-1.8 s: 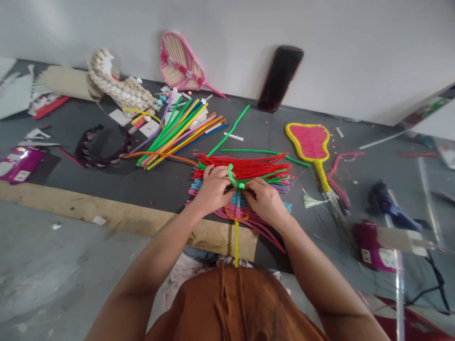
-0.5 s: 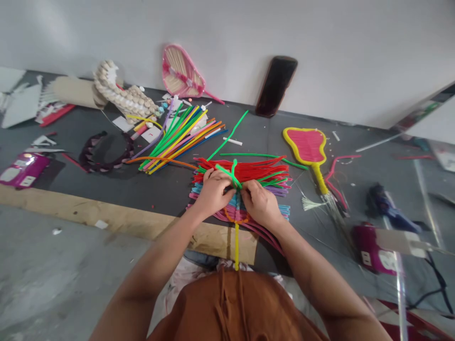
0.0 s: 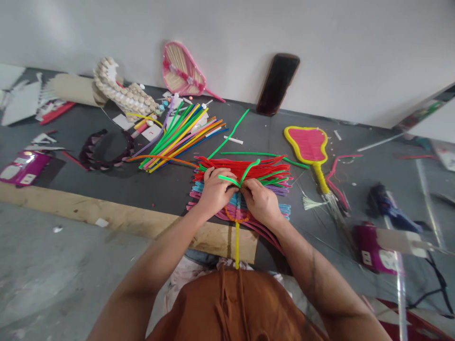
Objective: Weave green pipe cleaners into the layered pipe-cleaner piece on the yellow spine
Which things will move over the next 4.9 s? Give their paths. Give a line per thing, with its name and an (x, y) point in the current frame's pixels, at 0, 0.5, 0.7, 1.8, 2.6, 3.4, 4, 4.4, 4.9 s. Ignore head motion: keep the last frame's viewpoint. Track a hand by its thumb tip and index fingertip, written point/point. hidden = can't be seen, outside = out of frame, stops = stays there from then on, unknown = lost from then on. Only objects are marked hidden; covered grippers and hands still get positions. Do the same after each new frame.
green pipe cleaner: (240, 184) (241, 182) (241, 185) (249, 184) (238, 181) hidden hidden hidden hidden
green pipe cleaner: (264, 154) (264, 154) (264, 154) (264, 154) (264, 154) (264, 154) (262, 151) (283, 173) (291, 199)
left hand: (236, 185)/(239, 186) (237, 184)/(236, 193) (234, 183)/(231, 192) (245, 222)/(265, 210) (241, 216)/(238, 193) (242, 222)/(239, 190) (243, 219)/(240, 189) (231, 192)/(236, 191) (238, 194)/(238, 195)
right hand: (243, 187)/(240, 190) (245, 184)/(243, 180) (248, 181)/(247, 186) (257, 184)/(255, 188) (247, 204)/(239, 185) (244, 212)/(244, 192) (248, 149)/(245, 150) (276, 175)/(261, 173) (262, 196)/(261, 198)

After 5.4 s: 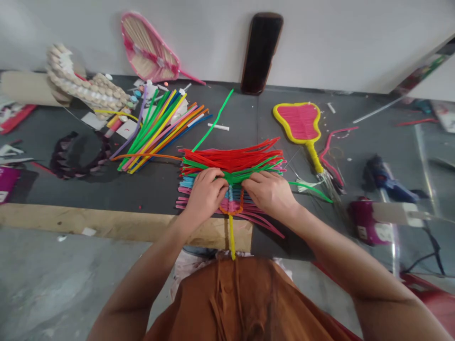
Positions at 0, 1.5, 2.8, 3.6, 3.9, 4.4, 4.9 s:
green pipe cleaner: (284, 184) (283, 193) (282, 197) (278, 195) (271, 191) (270, 186) (249, 184)
left hand: (227, 186)/(228, 187) (224, 185)/(225, 189) (222, 179)/(223, 188) (221, 181)/(225, 183) (222, 187)/(224, 188) (214, 183)/(224, 184) (208, 182)/(214, 182)
right hand: (246, 186)/(248, 189) (241, 186)/(240, 189) (238, 185)/(236, 188) (244, 185)/(243, 187) (242, 184)/(242, 187) (260, 189)/(257, 189) (242, 186)/(241, 188)

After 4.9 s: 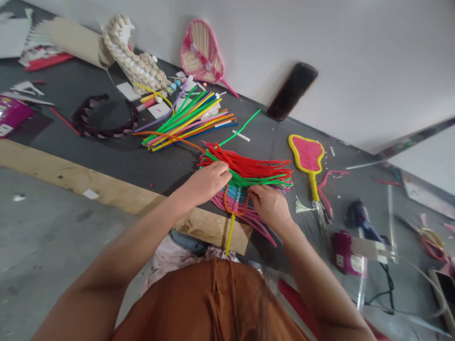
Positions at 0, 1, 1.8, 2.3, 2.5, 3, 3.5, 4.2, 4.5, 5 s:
green pipe cleaner: (255, 192) (244, 186) (252, 192) (250, 191) (253, 190) (250, 190) (248, 192) (244, 187) stops
left hand: (224, 179)/(228, 181) (212, 173)/(211, 174) (226, 186)/(226, 183) (225, 185)/(225, 184) (226, 189)/(229, 186) (238, 185)/(233, 184) (226, 190)/(233, 190) (241, 188)/(236, 188) (241, 188)/(239, 188) (241, 188)/(239, 194)
right hand: (251, 192)/(248, 193) (274, 200)/(267, 194) (280, 208)/(274, 194) (272, 200)/(263, 196) (269, 197)/(262, 197) (259, 195)/(251, 191) (257, 195)/(250, 190) (252, 193)/(250, 195) (255, 196)/(250, 194) (249, 189)/(248, 190)

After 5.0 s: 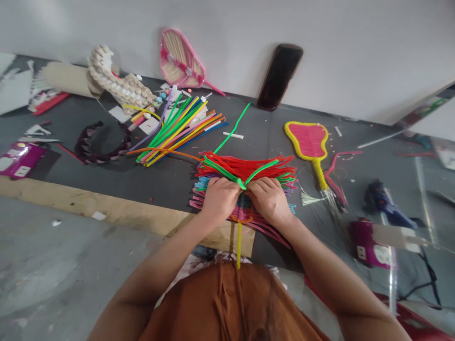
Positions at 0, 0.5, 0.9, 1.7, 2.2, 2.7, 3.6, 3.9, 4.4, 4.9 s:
green pipe cleaner: (242, 185) (243, 183) (244, 187) (254, 191) (247, 189) (243, 188) hidden hidden hidden hidden
left hand: (238, 190)/(238, 195) (240, 185)/(234, 197) (231, 180)/(230, 184) (246, 212)/(256, 202) (242, 211)/(248, 191) (241, 217)/(236, 186) (245, 188)/(247, 174) (241, 183)/(232, 161) (233, 179)/(227, 159) (229, 185)/(230, 168)
right hand: (245, 189)/(246, 190) (250, 185)/(245, 184) (257, 189)/(254, 192) (264, 197)/(260, 195) (242, 216)/(240, 192) (243, 216)/(247, 188) (248, 171)/(247, 156) (249, 180)/(256, 162) (250, 177)/(255, 162) (224, 148)/(219, 149)

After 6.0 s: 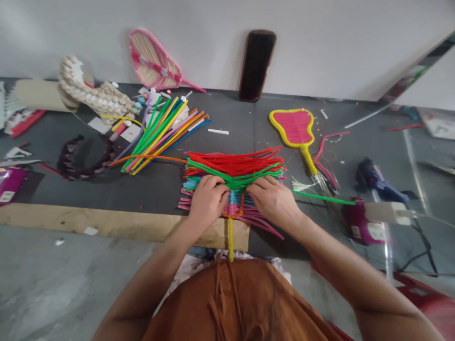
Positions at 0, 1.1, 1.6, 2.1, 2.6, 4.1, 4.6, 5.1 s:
green pipe cleaner: (299, 193) (289, 196) (287, 196) (287, 195) (285, 195) (282, 197) (278, 197) (283, 198)

